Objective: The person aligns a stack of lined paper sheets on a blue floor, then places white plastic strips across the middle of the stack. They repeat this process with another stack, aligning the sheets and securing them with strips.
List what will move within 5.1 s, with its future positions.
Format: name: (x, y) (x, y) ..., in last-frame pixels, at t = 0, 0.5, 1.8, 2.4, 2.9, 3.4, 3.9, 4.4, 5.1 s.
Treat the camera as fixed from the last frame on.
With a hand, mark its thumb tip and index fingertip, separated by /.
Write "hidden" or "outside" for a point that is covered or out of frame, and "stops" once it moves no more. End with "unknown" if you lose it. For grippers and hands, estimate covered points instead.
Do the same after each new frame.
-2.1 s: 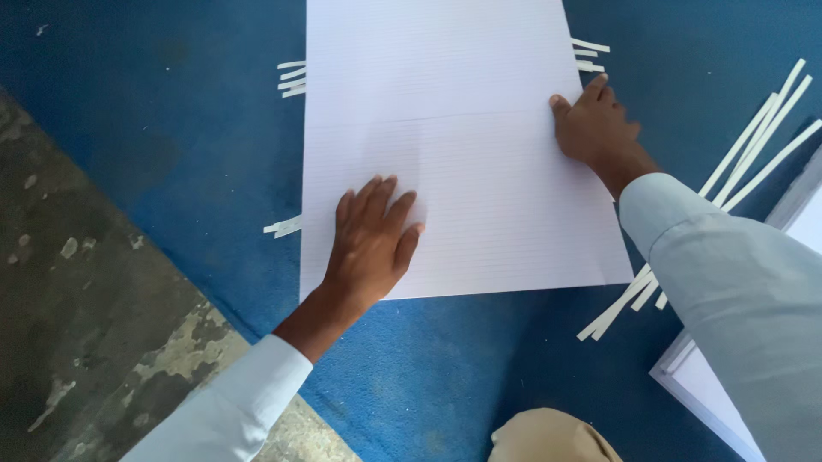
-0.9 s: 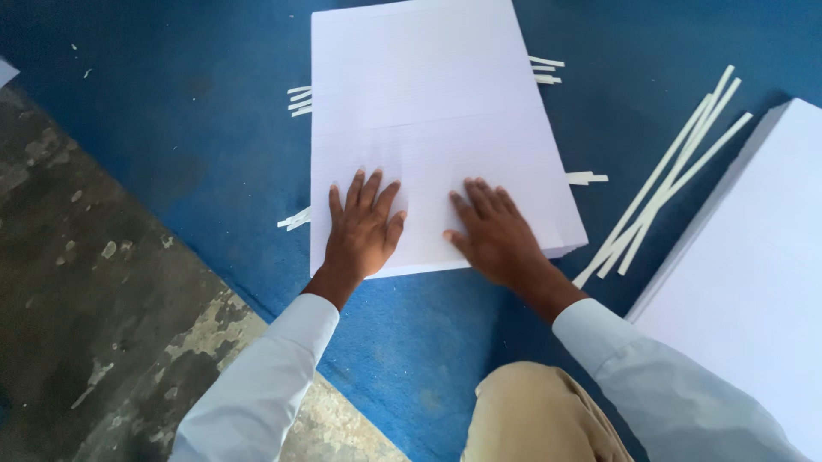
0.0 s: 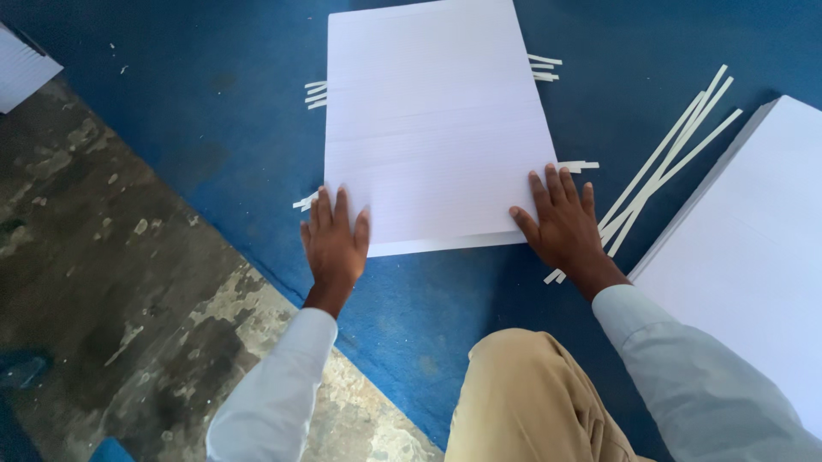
sheaf of lined paper sheets: (755, 250) (755, 250) (755, 250) (755, 250) (755, 250) (755, 250) (755, 250) (755, 250) (792, 254)
left hand: (365, 213)/(339, 190) (360, 259)/(333, 203) (347, 250)/(332, 204) (326, 243)/(326, 188) (429, 197)/(443, 152) (646, 273)/(662, 254) (601, 263)/(605, 261) (611, 269)/(610, 262) (664, 317)/(650, 308)
right hand: (515, 210)/(536, 175) (513, 215)/(533, 175) (552, 233)/(548, 193) (552, 243)/(555, 188) (625, 255)/(653, 201) (799, 396)/outside outside outside outside

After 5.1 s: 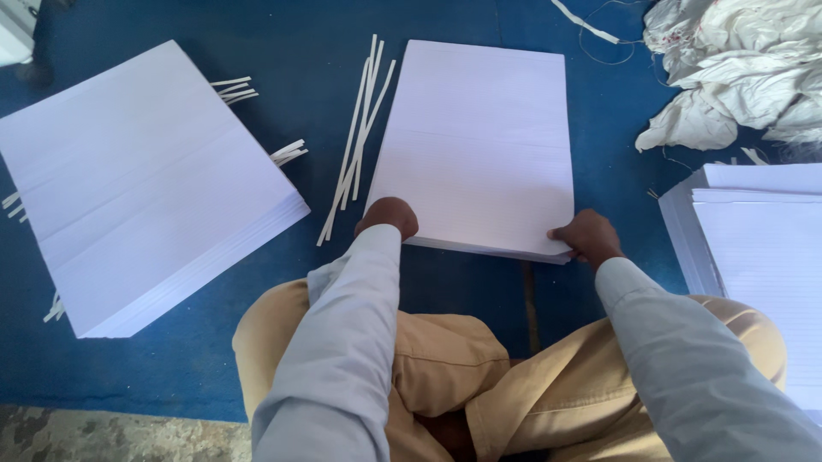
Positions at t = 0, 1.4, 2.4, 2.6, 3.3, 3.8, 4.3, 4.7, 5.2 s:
left hand: (402, 220)/(398, 220) (427, 211)/(421, 210) (546, 249)/(537, 237) (563, 239)/(535, 262) (376, 176)/(378, 181) (368, 192)/(360, 192) stops
right hand: (548, 234)/(567, 242) (586, 182)/(563, 216) (557, 226)/(555, 233) (560, 220)/(559, 227) (561, 229)/(563, 234) stops

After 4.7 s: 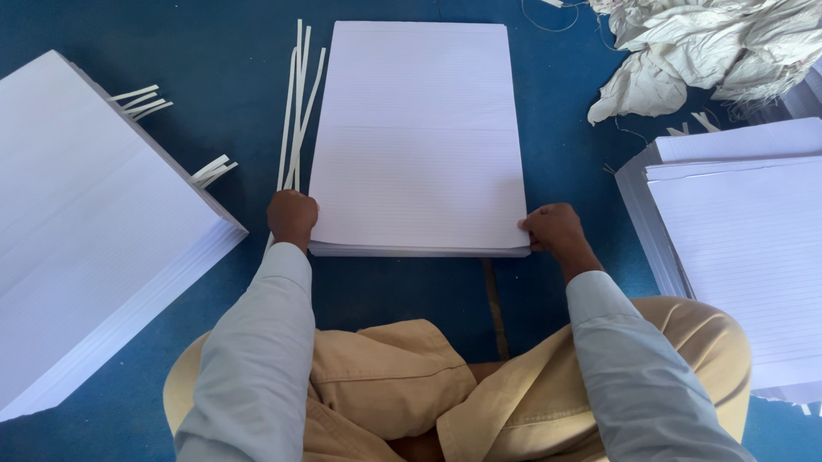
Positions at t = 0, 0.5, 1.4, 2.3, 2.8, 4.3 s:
left hand: (307, 201)/(305, 202) (308, 200)/(306, 201) (311, 201)/(305, 201) (337, 202)/(331, 207) (350, 210)/(334, 211) (356, 198)/(313, 179)
right hand: (520, 222)/(527, 224) (522, 223)/(528, 223) (522, 225)/(533, 226) (521, 226)/(537, 229) (519, 226)/(537, 229) (510, 192)/(532, 200)

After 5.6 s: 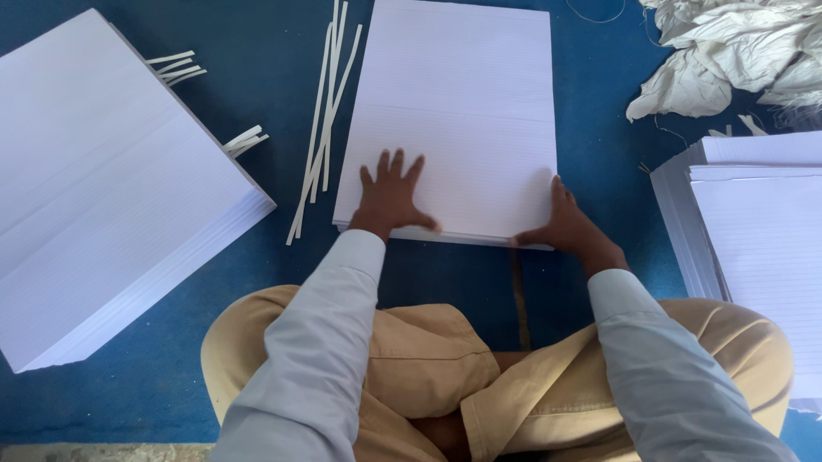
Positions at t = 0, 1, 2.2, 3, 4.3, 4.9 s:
left hand: (436, 230)/(417, 156) (550, 235)/(529, 205) (543, 206)/(539, 214) (523, 176)/(531, 201) (527, 174)/(523, 187) (520, 163)/(518, 176)
right hand: (511, 240)/(560, 177) (572, 173)/(562, 207) (592, 175)/(578, 208) (553, 212)/(549, 238) (557, 215)/(551, 241) (557, 220)/(560, 238)

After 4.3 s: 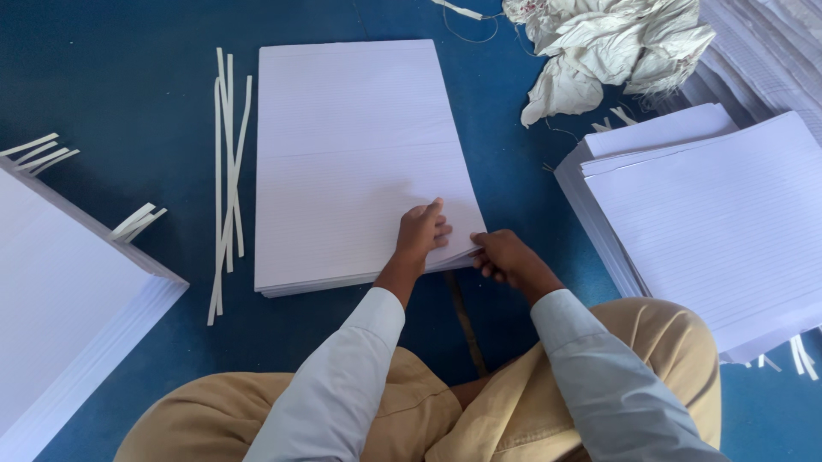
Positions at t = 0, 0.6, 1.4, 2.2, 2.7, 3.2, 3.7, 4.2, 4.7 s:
long white plastic strip: (232, 198) (232, 198) (232, 198) (232, 198) (232, 198) (232, 198) (232, 198) (232, 198) (219, 186)
left hand: (437, 200)/(437, 211) (428, 192)/(430, 201) (429, 191)/(432, 199) (428, 192)/(433, 201) (428, 193)/(435, 202) (431, 194)/(435, 200) (374, 170)/(373, 181) (213, 203)/(206, 209) (211, 228)/(207, 223)
right hand: (472, 234)/(472, 259) (474, 239)/(480, 255) (472, 238)/(483, 220) (476, 232)/(480, 248) (478, 240)/(481, 265) (475, 246)/(482, 270) (466, 244)/(495, 254) (414, 232)/(428, 220) (358, 230)/(369, 223)

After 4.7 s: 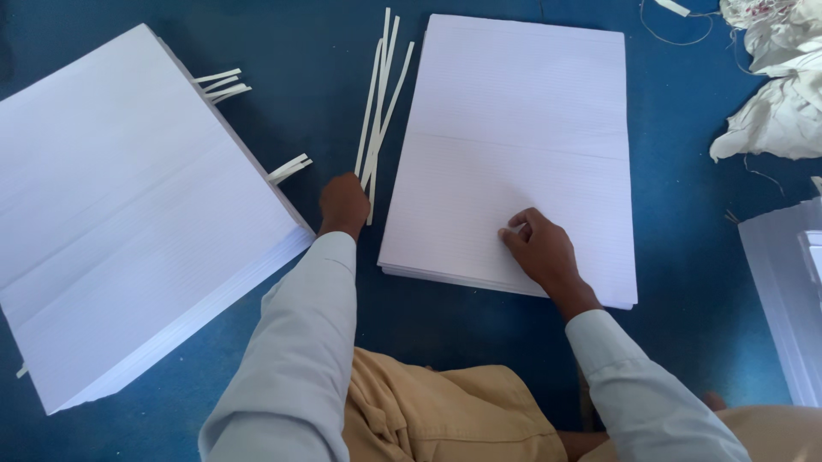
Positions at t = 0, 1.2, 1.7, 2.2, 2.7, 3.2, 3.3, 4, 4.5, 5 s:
long white plastic strip: (372, 157) (338, 185) (289, 197) (239, 214) (166, 245) (172, 245) (173, 246) (178, 245) (175, 242) (175, 236)
left hand: (357, 195)/(354, 190) (353, 167)/(359, 167) (309, 183)/(323, 186) (193, 250)/(211, 250) (71, 319)/(77, 320) (50, 340)/(40, 336) (53, 337)/(43, 334) (66, 332)/(59, 329) (67, 325)/(40, 340) (53, 319)/(33, 334)
right hand: (503, 235)/(515, 230) (502, 233)/(515, 231) (381, 161)/(363, 199) (313, 155)/(320, 165) (279, 157)/(281, 163) (260, 173)/(276, 181) (257, 177)/(272, 182) (259, 179)/(274, 182) (261, 173)/(309, 123) (268, 168)/(281, 162)

